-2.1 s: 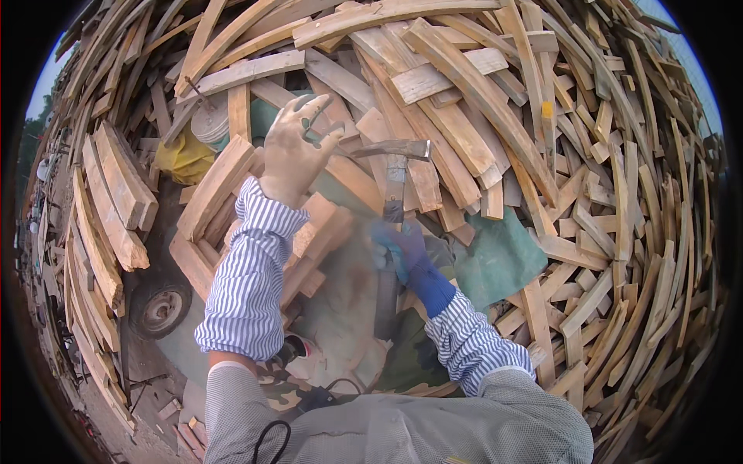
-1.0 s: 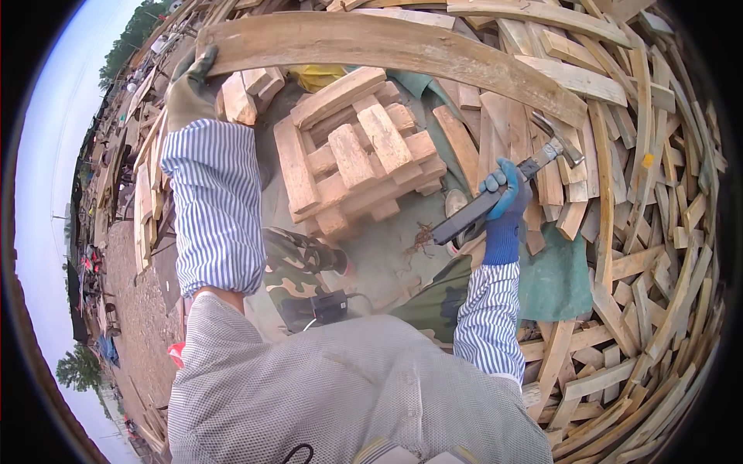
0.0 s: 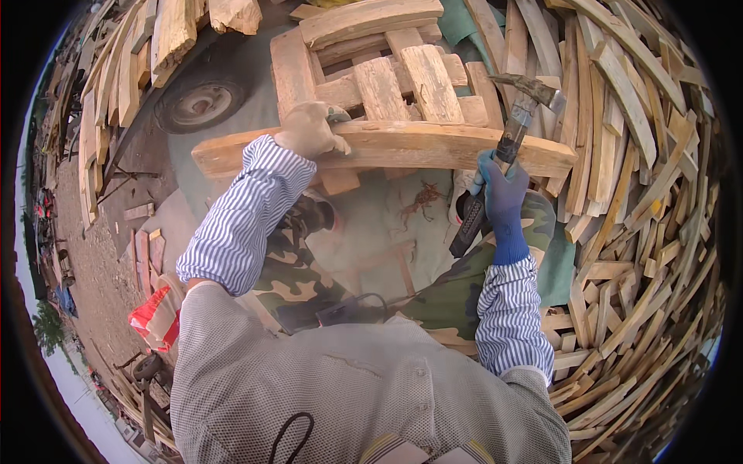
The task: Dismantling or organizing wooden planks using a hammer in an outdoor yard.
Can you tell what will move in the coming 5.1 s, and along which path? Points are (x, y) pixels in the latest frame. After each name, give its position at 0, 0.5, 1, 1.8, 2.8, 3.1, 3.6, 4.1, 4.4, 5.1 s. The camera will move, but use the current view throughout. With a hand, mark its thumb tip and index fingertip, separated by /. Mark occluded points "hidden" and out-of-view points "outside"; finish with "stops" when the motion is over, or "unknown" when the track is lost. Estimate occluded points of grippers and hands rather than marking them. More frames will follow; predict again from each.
claw hammer: (500, 162) (475, 178) (478, 166) (422, 209) (486, 188) (396, 160) (409, 137) (412, 144) (425, 134) (439, 178)
long wooden plank: (389, 144) (369, 105) (351, 130) (350, 128) (336, 110) (340, 110) (333, 113) (332, 117) (325, 117) (344, 124)
left hand: (342, 155)/(342, 125) (336, 130)/(330, 98) (345, 131)/(348, 115) (346, 125)/(349, 115) (326, 126)/(306, 99) (324, 123)/(307, 99) (328, 123)/(304, 105) (331, 126)/(310, 108) (329, 128)/(314, 106) (338, 140)/(328, 116)
right hand: (484, 155)/(483, 157) (452, 186)/(453, 177) (470, 151)/(449, 158) (409, 202)/(402, 209) (476, 184)/(463, 185) (375, 151)/(373, 164) (377, 143)/(383, 152) (384, 153)/(396, 155) (397, 144)/(406, 145) (425, 171)/(418, 181)

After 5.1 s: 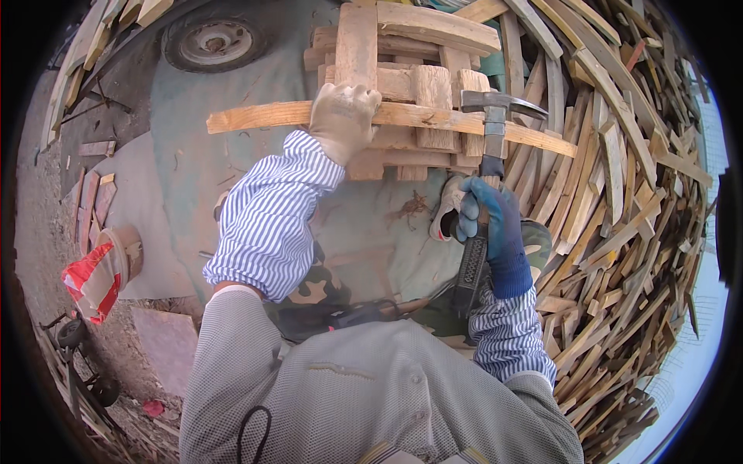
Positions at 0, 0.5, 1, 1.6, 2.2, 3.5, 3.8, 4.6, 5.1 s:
claw hammer: (488, 191) (486, 194) (526, 172) (453, 153) (528, 148) (500, 157) (474, 124) (484, 125) (482, 117)
long wooden plank: (397, 115) (397, 121) (383, 102) (393, 98) (392, 103) (388, 94) (385, 96) (377, 107) (386, 103)
left hand: (373, 128)/(372, 101) (366, 133)/(373, 109) (368, 115)/(364, 89) (371, 109)/(366, 80) (366, 113)/(364, 94) (320, 94)/(303, 67) (327, 85)/(299, 86) (332, 87)/(304, 100) (334, 85)/(304, 96)
right hand: (480, 182)/(464, 189) (478, 192)/(472, 208) (502, 187)/(500, 176) (450, 174)/(453, 168) (516, 156)/(506, 154) (492, 181)/(489, 185) (475, 143)/(487, 129) (488, 146)/(500, 141) (507, 134)/(505, 125)

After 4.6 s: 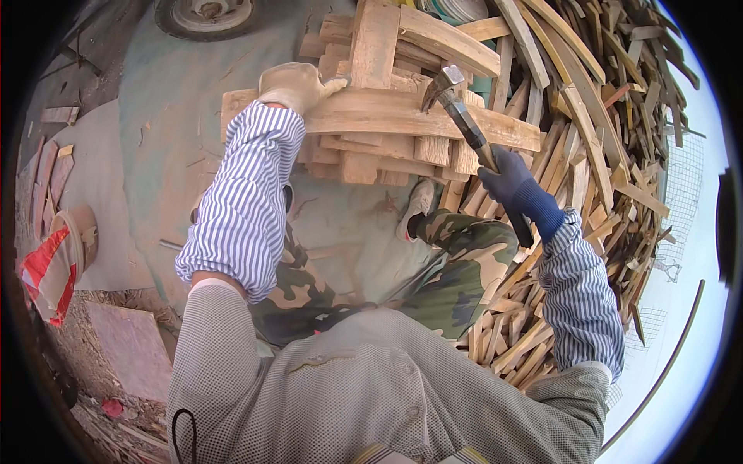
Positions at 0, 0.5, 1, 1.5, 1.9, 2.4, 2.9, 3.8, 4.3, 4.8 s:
claw hammer: (482, 148) (478, 139) (478, 144) (527, 136) (495, 178) (469, 203) (467, 198) (421, 197) (485, 164) (474, 174)
long wooden plank: (385, 113) (393, 109) (388, 111) (388, 114) (396, 117) (406, 122) (405, 123) (411, 120) (415, 116) (397, 113)
left hand: (346, 83)/(309, 89) (347, 81)/(309, 85) (344, 80)/(308, 85) (339, 92)/(304, 87) (341, 115)/(324, 86) (340, 121)/(328, 85) (339, 119)/(326, 84) (344, 120)/(330, 88) (341, 108)/(327, 73) (346, 104)/(334, 70)
right hand: (483, 169)/(492, 165) (498, 159)/(498, 151) (506, 153)/(505, 146) (525, 163)/(528, 155) (493, 183)/(487, 187) (464, 208)/(458, 214) (458, 199)/(453, 205) (409, 194)/(406, 197) (495, 183)/(505, 176) (475, 196)/(480, 192)

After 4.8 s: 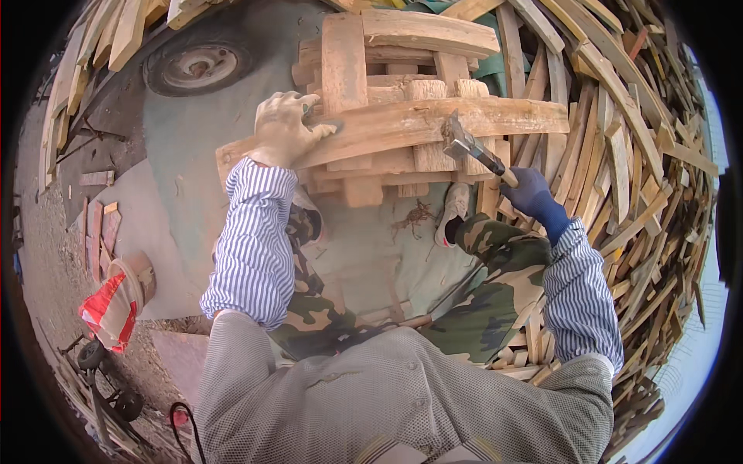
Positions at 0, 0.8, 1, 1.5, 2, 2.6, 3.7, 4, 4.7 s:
claw hammer: (499, 169) (488, 106) (510, 128) (509, 154) (490, 108) (496, 106) (543, 263) (538, 243) (539, 242)
long wooden plank: (392, 125) (393, 129) (393, 139) (392, 137) (401, 122) (393, 135) (424, 80) (405, 84) outside
left hand: (337, 130)/(319, 100) (339, 159)/(346, 106) (341, 171)/(349, 110) (335, 174)/(340, 109) (328, 163)/(339, 104) (323, 154)/(343, 109) (307, 160)/(306, 99) (321, 192)/(322, 117) (253, 306)/(192, 183)
right hand: (502, 194)/(509, 189) (527, 119)/(526, 107) (549, 148)/(548, 140) (512, 178)/(516, 179) (537, 123)/(537, 120) (545, 112)/(547, 112) (518, 291)/(517, 286) (522, 269)/(518, 269) (523, 255)/(519, 255)

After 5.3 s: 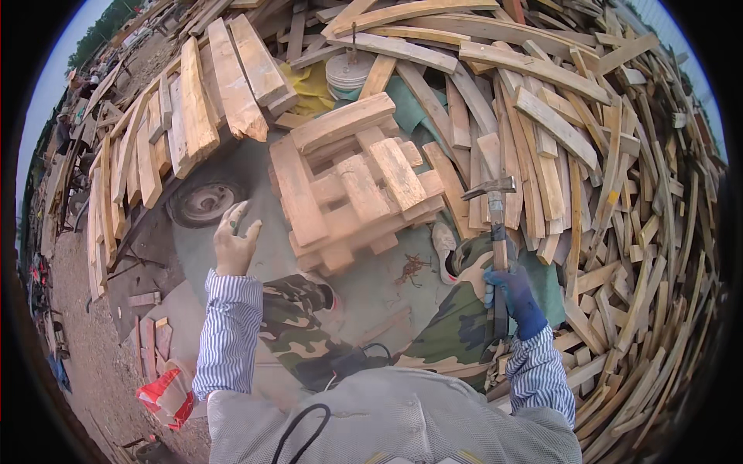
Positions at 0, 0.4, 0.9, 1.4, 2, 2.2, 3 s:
left hand: (248, 224)/(237, 204) (267, 263)/(261, 247) (249, 250)/(256, 236) (249, 260)/(254, 242) (250, 267)/(254, 248) stops
right hand: (489, 275)/(487, 275) (503, 266)/(500, 270) (499, 267)/(496, 267) (493, 264)/(489, 266) (483, 264)/(482, 266) stops

